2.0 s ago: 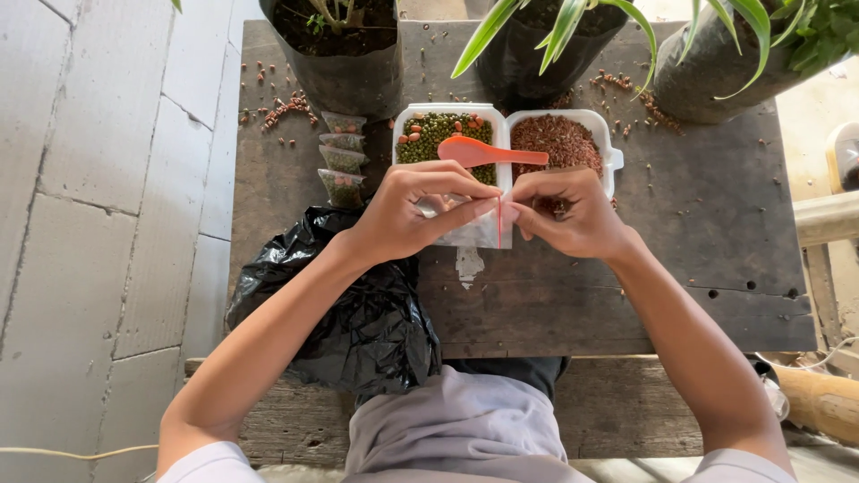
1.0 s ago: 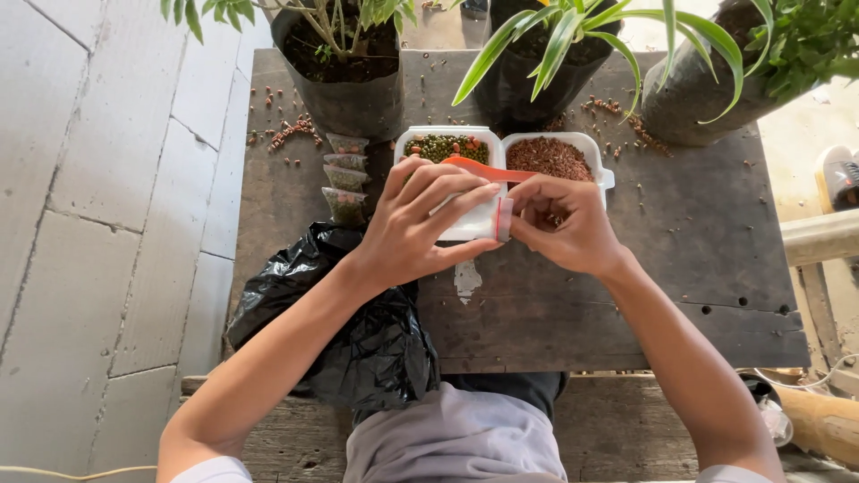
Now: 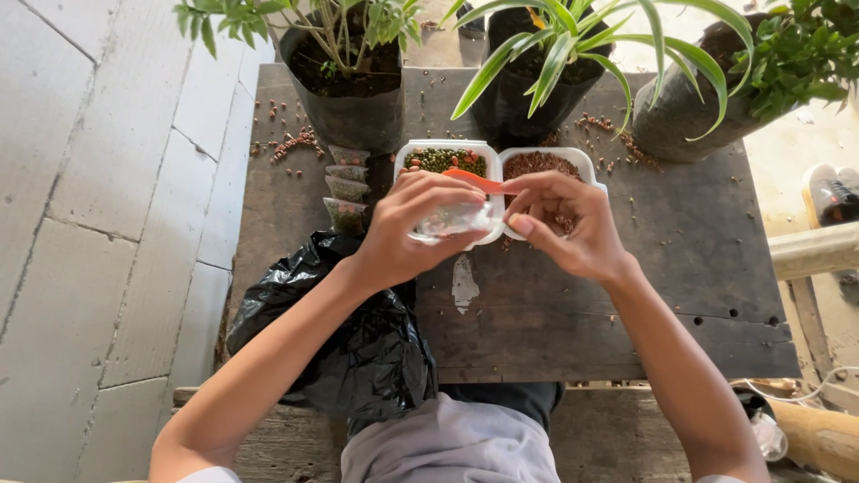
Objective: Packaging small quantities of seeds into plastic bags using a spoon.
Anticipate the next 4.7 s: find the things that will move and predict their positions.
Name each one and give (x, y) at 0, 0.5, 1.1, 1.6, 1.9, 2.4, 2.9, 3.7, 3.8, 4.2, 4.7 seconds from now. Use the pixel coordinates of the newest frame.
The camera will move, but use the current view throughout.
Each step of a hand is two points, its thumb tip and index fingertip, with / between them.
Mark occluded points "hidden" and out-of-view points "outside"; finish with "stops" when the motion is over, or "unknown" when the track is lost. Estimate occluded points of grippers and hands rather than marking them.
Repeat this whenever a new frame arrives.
small clear zip bag: (450, 221) (448, 200) (444, 183) (449, 185) (452, 188) (455, 199) (460, 203) (459, 197) (466, 193) (532, 202) (528, 215)
orange plastic spoon: (486, 184) (486, 184) (478, 170) (483, 169) (488, 168) (523, 147) (542, 144) (586, 158) (605, 154) (642, 145) (616, 206)
left hand: (485, 235)/(483, 200) (473, 207)/(465, 182) (473, 200)/(458, 165) (475, 202)/(462, 167) (475, 205)/(463, 171) (479, 212)/(468, 179) (486, 213)/(473, 182) (482, 211)/(474, 175) (490, 209)/(483, 167) (563, 208)/(554, 175) (548, 219)/(545, 193)
right hand: (511, 220)/(506, 189) (530, 181)/(530, 165) (520, 188)/(523, 183) (517, 193)/(522, 177) (525, 191)/(524, 184) (555, 178)/(558, 177) (566, 168)/(571, 171) (614, 153)/(627, 142) (640, 142)/(652, 136) (667, 116)/(673, 110) (622, 162)/(618, 162)

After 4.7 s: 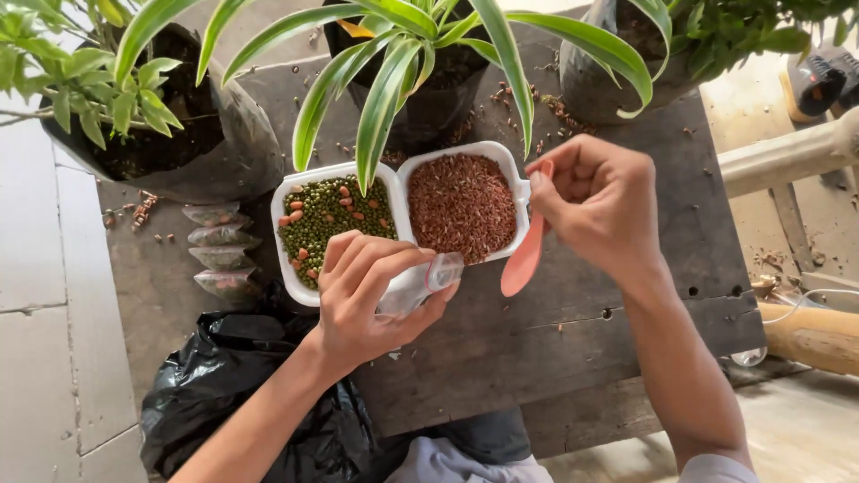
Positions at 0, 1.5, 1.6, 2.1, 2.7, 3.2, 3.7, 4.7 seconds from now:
small clear zip bag: (420, 283) (406, 281) (408, 280) (385, 282) (377, 282) (380, 278) (393, 267) (399, 261)
orange plastic spoon: (532, 239) (533, 185) (536, 182) (458, 215) (392, 273) (424, 257) (520, 156) (507, 171)
left hand: (448, 278)/(434, 254) (441, 274)/(420, 250) (443, 274)/(422, 247) (434, 277)/(403, 246) (414, 278)/(400, 252) (417, 273)/(412, 234) (430, 274)/(416, 229) (436, 265)/(416, 224)
right hand: (537, 171)/(533, 171) (563, 137)/(564, 128) (568, 129)/(571, 120) (478, 160)/(483, 166) (411, 276)/(404, 277) (462, 259)/(467, 247) (574, 117)/(575, 100) (536, 122)/(535, 116)

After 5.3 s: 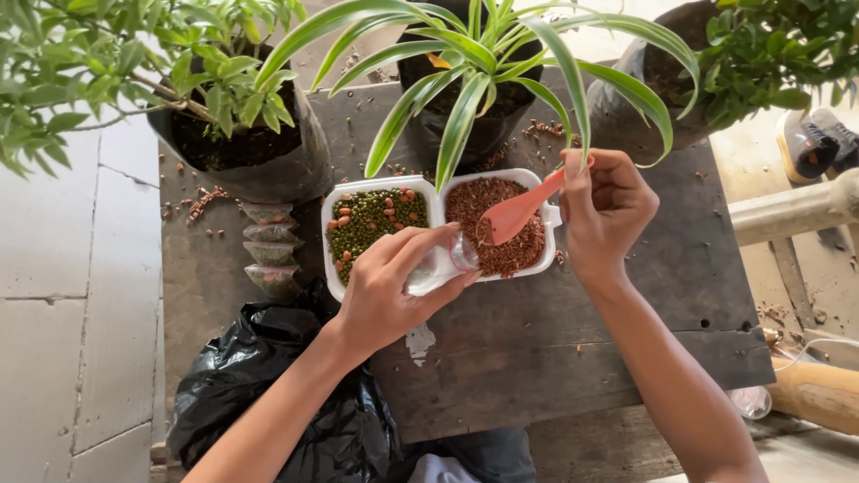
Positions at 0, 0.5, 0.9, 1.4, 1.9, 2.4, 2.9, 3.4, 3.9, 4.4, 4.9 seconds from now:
orange plastic spoon: (529, 203) (481, 242) (456, 264) (460, 254) (500, 232) (569, 182) (589, 194) (568, 196) (566, 204) (518, 231) (475, 252)
left hand: (471, 271)/(460, 229) (466, 268)/(456, 230) (466, 271)/(462, 231) (463, 266)/(452, 220) (450, 265)/(453, 224) (463, 271)/(462, 230) (471, 272)/(467, 231) (475, 272)/(467, 231) (482, 275)/(469, 233) (481, 279)/(468, 232) (464, 276)/(456, 232)
right hand: (573, 154)/(566, 156) (509, 218)/(518, 222) (472, 262)/(479, 261) (487, 267)/(497, 263) (534, 231)/(528, 231) (600, 155)/(616, 141) (617, 150)/(616, 144) (599, 155)/(593, 148) (615, 157)/(606, 159) (552, 196)/(551, 201) (502, 233)/(509, 244)

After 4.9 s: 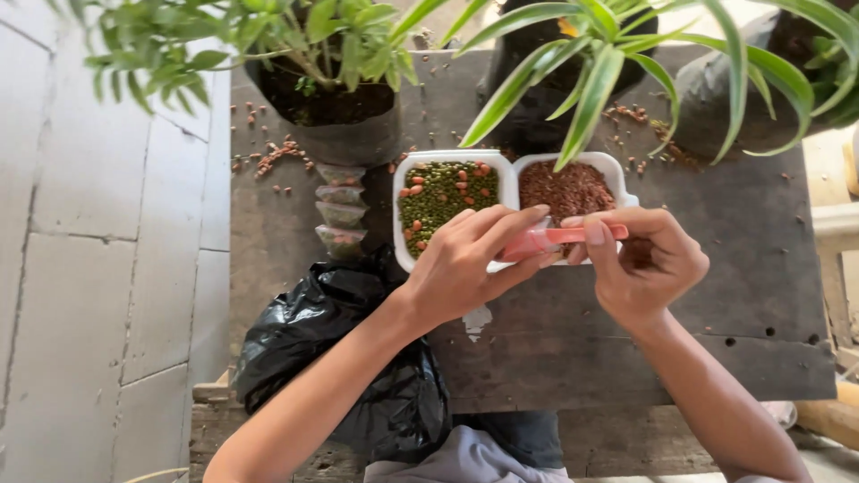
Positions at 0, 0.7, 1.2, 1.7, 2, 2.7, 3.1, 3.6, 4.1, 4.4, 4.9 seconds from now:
small clear zip bag: (523, 244) (508, 243) (513, 226) (507, 224) (507, 225) (516, 231) (520, 235) (513, 239) (516, 232) stops
orange plastic spoon: (561, 236) (534, 235) (658, 163) (679, 184) (659, 184) (624, 187) (632, 180) (578, 208) (648, 250) (622, 266) (623, 235)
left hand: (544, 259)/(543, 214) (529, 251)/(540, 212) (512, 236)/(532, 195) (515, 236)/(529, 199) (514, 235)/(527, 204) (541, 243)/(535, 197) (553, 251)/(541, 196) (546, 251)/(538, 201) (543, 248)/(537, 197) stops
right hand: (595, 219)/(598, 231) (531, 234)/(538, 222) (754, 159)/(747, 141) (757, 136)/(747, 121) (717, 134)/(710, 123) (671, 144)/(668, 133) (707, 137)/(695, 130) (614, 187)/(622, 181) (689, 263)/(709, 265) (656, 271)/(669, 267) (662, 235)/(670, 233)

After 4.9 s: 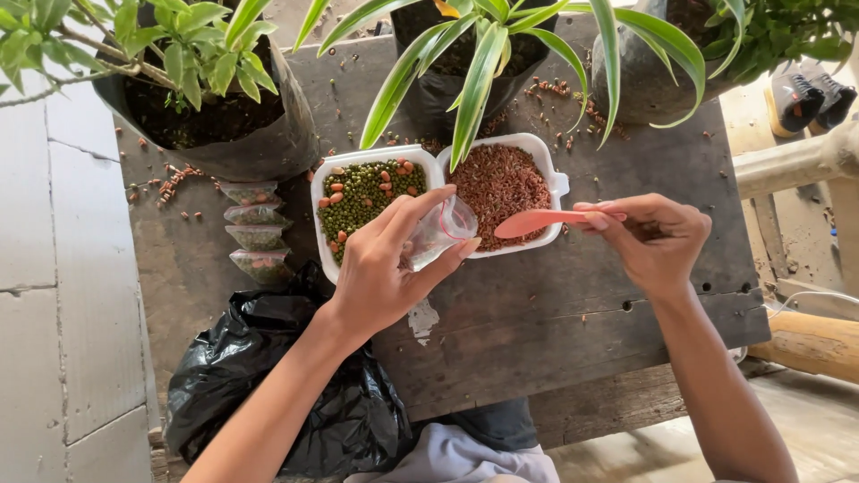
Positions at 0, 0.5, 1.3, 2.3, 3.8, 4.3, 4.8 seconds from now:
orange plastic spoon: (553, 217) (585, 197) (534, 230) (556, 206) (578, 162) (583, 164) (550, 173)
left hand: (466, 245)/(452, 191) (465, 243)/(451, 192) (461, 246)/(448, 191) (468, 260)/(451, 199) (436, 243)/(443, 191) (449, 243)/(447, 192) (456, 239)/(449, 189)
right hand: (590, 213)/(597, 210) (632, 184)/(640, 177) (566, 214)/(569, 217) (611, 185)/(615, 182) (637, 127)/(630, 122) (624, 116)/(612, 118) (586, 122)/(577, 121)

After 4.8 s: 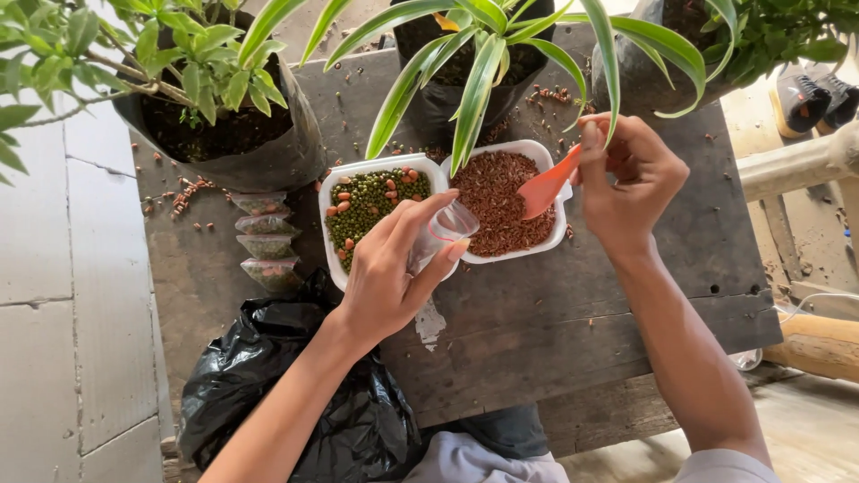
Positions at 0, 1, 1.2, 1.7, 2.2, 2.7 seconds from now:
small clear zip bag: (443, 233) (433, 241) (431, 235) (417, 238) (430, 228) (447, 241)
orange plastic spoon: (556, 176) (482, 214) (444, 236) (479, 216) (580, 146) (564, 163)
left hand: (464, 242)/(457, 193) (465, 256)/(451, 195) (450, 243)/(449, 194) (434, 249)/(443, 200) (434, 244)/(446, 196) (475, 253)/(460, 200)
right hand: (590, 125)/(581, 125) (519, 180)/(515, 180) (458, 214)/(469, 209) (521, 216)/(528, 199) (662, 106)/(640, 112) (608, 108)/(605, 130)

